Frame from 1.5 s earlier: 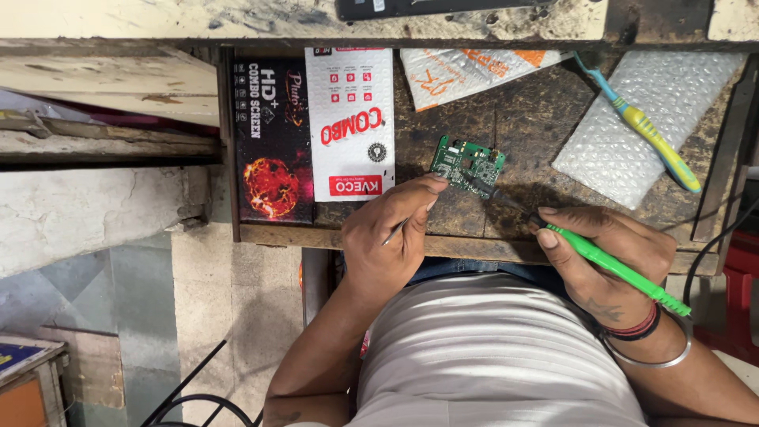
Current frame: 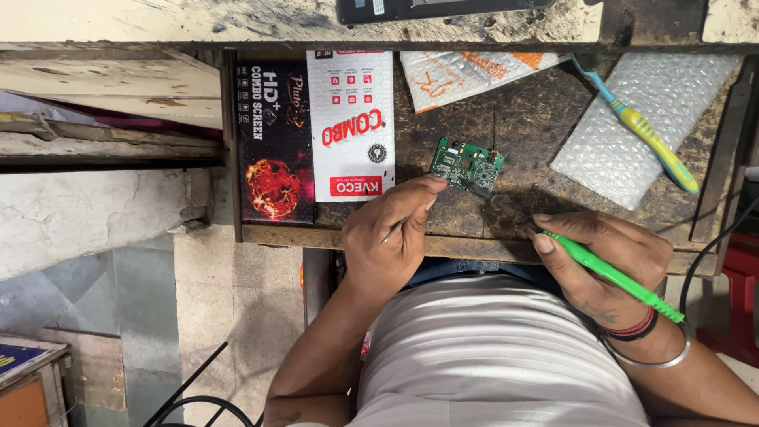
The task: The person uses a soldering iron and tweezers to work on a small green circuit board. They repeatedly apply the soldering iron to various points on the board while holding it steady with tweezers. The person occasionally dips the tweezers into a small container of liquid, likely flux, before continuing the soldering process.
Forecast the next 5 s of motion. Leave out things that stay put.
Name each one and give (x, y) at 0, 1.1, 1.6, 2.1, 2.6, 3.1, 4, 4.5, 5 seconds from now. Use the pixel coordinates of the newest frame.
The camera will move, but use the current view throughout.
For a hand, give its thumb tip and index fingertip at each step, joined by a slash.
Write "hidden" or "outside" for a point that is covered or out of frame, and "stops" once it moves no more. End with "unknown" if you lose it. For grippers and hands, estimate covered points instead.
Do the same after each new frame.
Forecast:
green-handled soldering iron: (584, 256) (585, 253) (586, 252) (582, 248) (589, 226) (571, 219) (567, 221) (568, 226) (583, 233)
metal tweezers: (409, 217) (410, 216) (409, 217) (409, 215) (375, 197) (240, 23) (270, 38) (273, 76) (387, 178)
left hand: (429, 195)/(427, 192) (429, 192)/(426, 191) (428, 193)/(426, 190) (429, 192)/(426, 191) (400, 188)/(398, 182) (247, 35)/(233, 28) (292, 39)/outside (275, 57)/(276, 33) (411, 185)/(407, 175)
right hand: (540, 232)/(549, 217) (540, 230)/(550, 215) (540, 226)/(548, 212) (538, 226)/(548, 211) (551, 205)/(561, 194) (538, 202)/(548, 187) (531, 204)/(540, 191) (532, 208)/(541, 193) (548, 213)/(556, 203)

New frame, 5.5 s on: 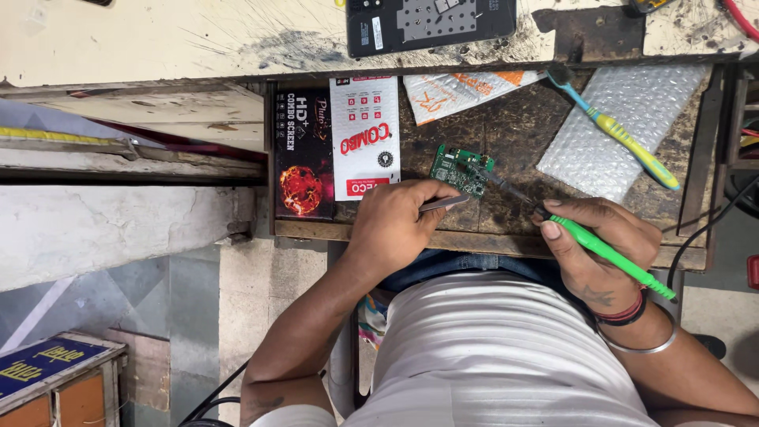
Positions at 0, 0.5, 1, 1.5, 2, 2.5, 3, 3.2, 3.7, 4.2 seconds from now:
green-handled soldering iron: (582, 236) (585, 238) (582, 239) (584, 238) (582, 236) (578, 227) (568, 217) stops
metal tweezers: (441, 204) (448, 191) (443, 184) (406, 173) (417, 173) (374, 195) (261, 129) outside outside outside
small green circuit board: (463, 170) (475, 128) stops
white KVECO combo packet: (365, 136) (365, 136) (365, 136) (362, 137) (356, 131) stops
left hand: (443, 213)/(450, 199) (451, 197)/(457, 184) (450, 189)/(454, 171) (422, 171)/(423, 153) (418, 175)/(418, 150) (393, 186)/(404, 181) (285, 106)/(288, 98) outside outside outside
right hand: (548, 218)/(556, 204) (550, 218)/(559, 203) (546, 218)/(556, 203) (549, 218)/(558, 204) (548, 217)/(557, 203) (545, 211)/(554, 195) (538, 203)/(548, 189) (538, 199)/(546, 185) stops

